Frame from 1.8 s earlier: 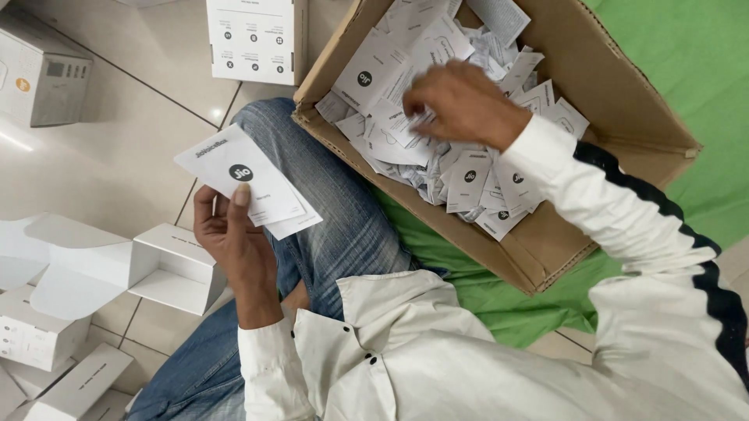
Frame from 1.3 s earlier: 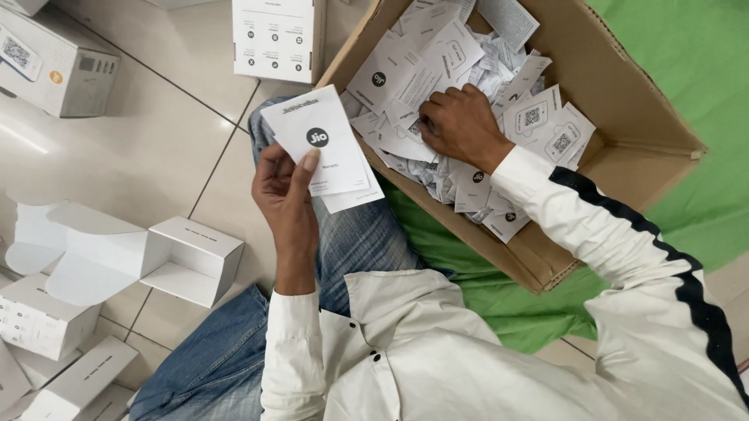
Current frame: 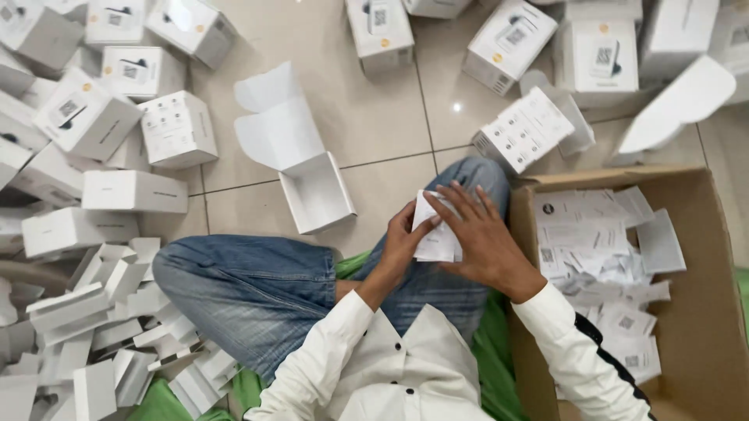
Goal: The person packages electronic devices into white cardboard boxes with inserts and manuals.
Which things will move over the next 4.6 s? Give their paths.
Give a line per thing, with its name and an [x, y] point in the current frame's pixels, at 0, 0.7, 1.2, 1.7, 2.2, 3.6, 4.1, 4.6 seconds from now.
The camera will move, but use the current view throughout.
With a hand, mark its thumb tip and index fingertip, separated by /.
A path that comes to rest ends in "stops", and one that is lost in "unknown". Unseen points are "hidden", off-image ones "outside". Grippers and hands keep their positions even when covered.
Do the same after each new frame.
stack of white Jio leaflets: [435, 228] [314, 228] [304, 212] [284, 233] [284, 233] hidden hidden hidden
folded white cardboard tray insert: hidden hidden hidden [79, 369] [66, 399] [314, 209] [302, 202] [302, 202]
left hand: [436, 217]/[436, 203] [304, 224]/[301, 210] [296, 214]/[278, 201] [92, 403]/[68, 395] [106, 401]/[39, 398] [292, 208]/[291, 205] outside outside
right hand: [433, 270]/[428, 192] [289, 224]/[286, 176] [305, 218]/[297, 198] [96, 359]/[65, 343] [74, 414]/[20, 404] [325, 194]/[317, 191] outside outside

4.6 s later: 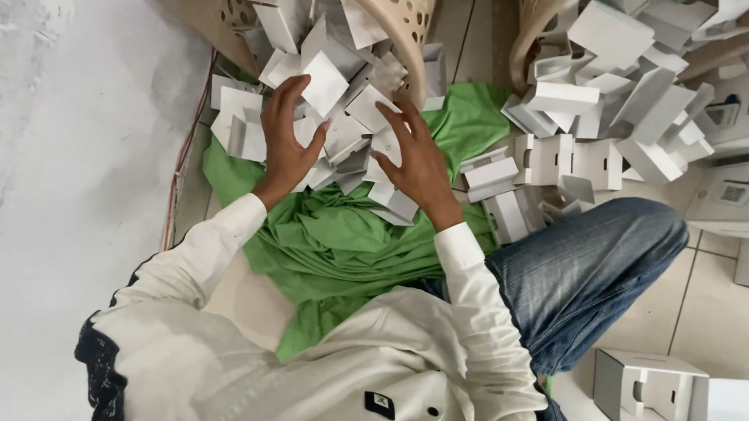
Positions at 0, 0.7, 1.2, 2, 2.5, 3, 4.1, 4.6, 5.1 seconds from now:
white cardboard product box: [650, 386] [650, 386] [650, 386] [650, 386] [650, 386] [650, 386] [634, 406] outside outside
white cardboard cover insert with holes: [386, 152] [485, 141] [577, 377] [647, 412] [646, 410] [657, 417] outside hidden hidden
left hand: [326, 124]/[309, 81] [458, 160]/[482, 97] [616, 381]/[667, 381] [668, 413]/[716, 414] [650, 405]/[704, 411] [664, 412]/[702, 391] outside/[724, 387] [660, 415]/outside [646, 415]/outside
right hand: [374, 156]/[379, 104] [528, 199]/[538, 179] outside outside outside outside outside outside outside

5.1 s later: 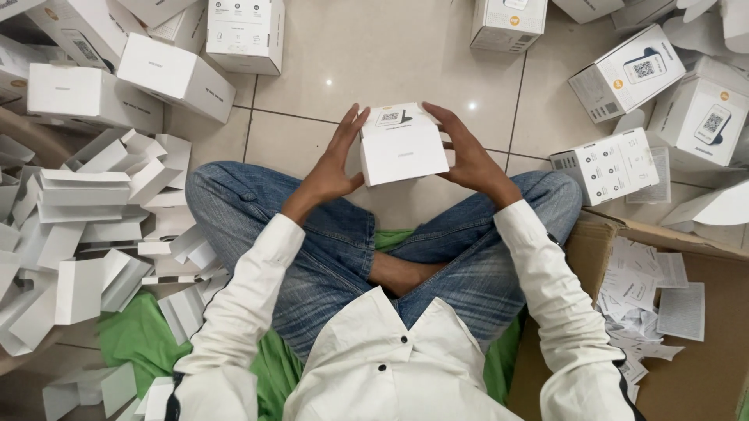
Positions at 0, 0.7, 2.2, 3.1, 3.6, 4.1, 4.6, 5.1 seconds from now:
white cardboard product box: [401, 145] [392, 145] [397, 155] [408, 146] [285, 62] outside outside outside
left hand: [372, 178]/[363, 107] [386, 158]/[353, 102] [394, 183]/[362, 133] [387, 181]/[360, 130] [228, 93]/[226, 77] outside outside [280, 116]/[283, 110]
right hand: [421, 164]/[425, 108] [415, 152]/[430, 94] [417, 173]/[435, 118] [425, 163]/[437, 132] [279, 54]/[296, 43] outside [96, 40]/[84, 28] [350, 132]/[343, 127]

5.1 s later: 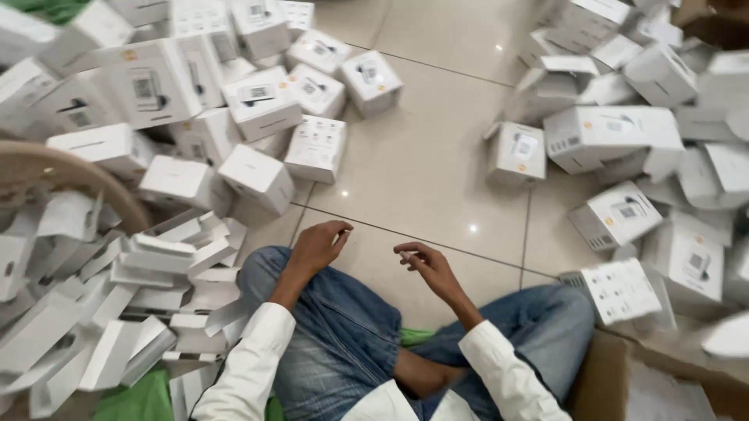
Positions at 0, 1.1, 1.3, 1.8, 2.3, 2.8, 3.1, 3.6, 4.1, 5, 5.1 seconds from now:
white cardboard product box: [614, 291] [627, 306] [669, 303] [546, 262] [468, 267] [452, 259] [428, 262] [421, 249] stops
stack of white Jio leaflets: hidden hidden hidden [601, 324] [529, 295] [481, 262] [462, 271] outside outside [720, 400] [722, 403]
left hand: [348, 232]/[349, 228] [621, 310]/[601, 278] [655, 314]/[633, 280] [495, 226]/[521, 235] [446, 222]/[446, 219] [428, 244]/[425, 216] [420, 250]/[403, 222] [579, 329]/[591, 305] [707, 412]/[735, 404] [723, 397]/[711, 387] [726, 399]/[709, 387]
right hand: [403, 251]/[396, 246] [672, 316]/[673, 315] [719, 335]/[728, 330] [603, 347]/[612, 335] [536, 304]/[532, 291] [484, 270]/[492, 248] [471, 272]/[475, 254] outside outside outside outside

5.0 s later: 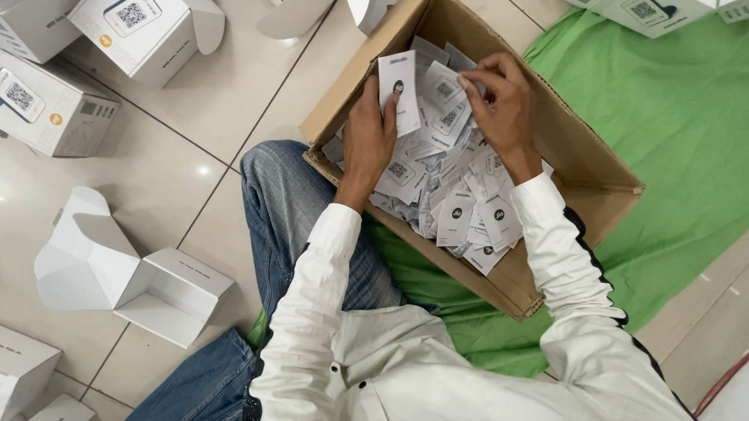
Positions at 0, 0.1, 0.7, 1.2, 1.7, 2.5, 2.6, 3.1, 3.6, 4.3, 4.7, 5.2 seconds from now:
stack of white Jio leaflets: [399, 94] [404, 92] [406, 100] [389, 133] [388, 131] [388, 135] [382, 133] [381, 123] [269, 258] [182, 329] [159, 332] [153, 312]
left hand: [394, 93]/[387, 90] [397, 91]/[390, 88] [405, 102]/[384, 54] [383, 141]/[389, 122] [383, 140]/[386, 123] [391, 121]/[393, 105] [394, 126]/[390, 110] [383, 120]/[367, 90] [269, 245]/[245, 218] [173, 338]/[142, 332] [153, 343]/[150, 329] [143, 319]/[138, 309]
right hand: [464, 81]/[466, 70] [476, 73]/[477, 67] [457, 126]/[453, 98] [495, 146]/[492, 119] [462, 147]/[466, 132] [406, 140]/[411, 123] [398, 149]/[405, 107] [384, 175]/[418, 72] [299, 249]/[286, 190] [184, 316]/[176, 303] [154, 325]/[146, 304] [166, 292]/[163, 274]

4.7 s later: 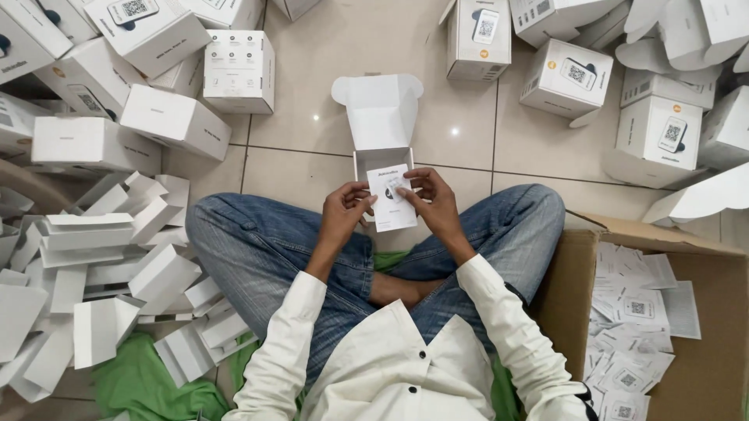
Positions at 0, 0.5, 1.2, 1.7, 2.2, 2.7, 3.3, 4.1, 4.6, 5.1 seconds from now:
stack of white Jio leaflets: [391, 198] [392, 182] [395, 186] [377, 190] [377, 190] [377, 190] [377, 190] hidden hidden hidden
folded white cardboard tray insert: [164, 276] [164, 276] [164, 276] [164, 276] [133, 286] [123, 281] [328, 189] [392, 167] [393, 168] [373, 164]
left hand: [373, 196]/[373, 185] [381, 177]/[380, 167] [378, 185]/[376, 171] [273, 191]/[250, 161] [118, 323]/[71, 314] [74, 350]/outside [291, 185]/[283, 160] [376, 160]/[371, 145] [373, 157]/[371, 149] [345, 162]/[334, 157]
right hand: [401, 192]/[409, 177] [420, 185]/[426, 174] [416, 190]/[419, 177] [327, 180]/[323, 156] [131, 312]/[69, 283] [91, 303]/[87, 268] [358, 179]/[341, 153] [410, 159]/[408, 141] [411, 154]/[408, 152] [372, 149]/[366, 144]

